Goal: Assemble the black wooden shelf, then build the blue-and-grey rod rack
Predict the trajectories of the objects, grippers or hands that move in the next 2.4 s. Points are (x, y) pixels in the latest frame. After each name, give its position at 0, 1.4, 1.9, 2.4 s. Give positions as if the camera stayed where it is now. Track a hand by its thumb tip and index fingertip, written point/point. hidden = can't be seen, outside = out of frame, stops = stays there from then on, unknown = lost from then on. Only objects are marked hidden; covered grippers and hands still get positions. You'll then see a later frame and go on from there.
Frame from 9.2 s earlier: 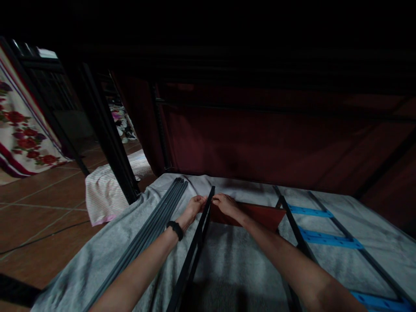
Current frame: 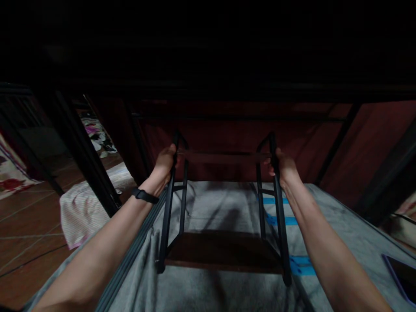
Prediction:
black-framed wooden shelf: (224, 208) (219, 216) (227, 215) (226, 213)
left hand: (176, 145)/(179, 154) (143, 222)/(155, 210) (136, 210)/(151, 198) (170, 186)/(172, 181)
right hand: (279, 145)/(271, 156) (292, 209)/(280, 203) (302, 207)/(290, 200) (276, 175)/(275, 179)

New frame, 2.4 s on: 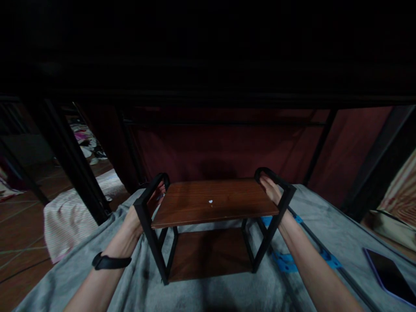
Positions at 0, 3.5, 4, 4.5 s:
left hand: (159, 190)/(161, 185) (163, 186)/(163, 189) (151, 195)/(152, 193) (143, 229)/(147, 221)

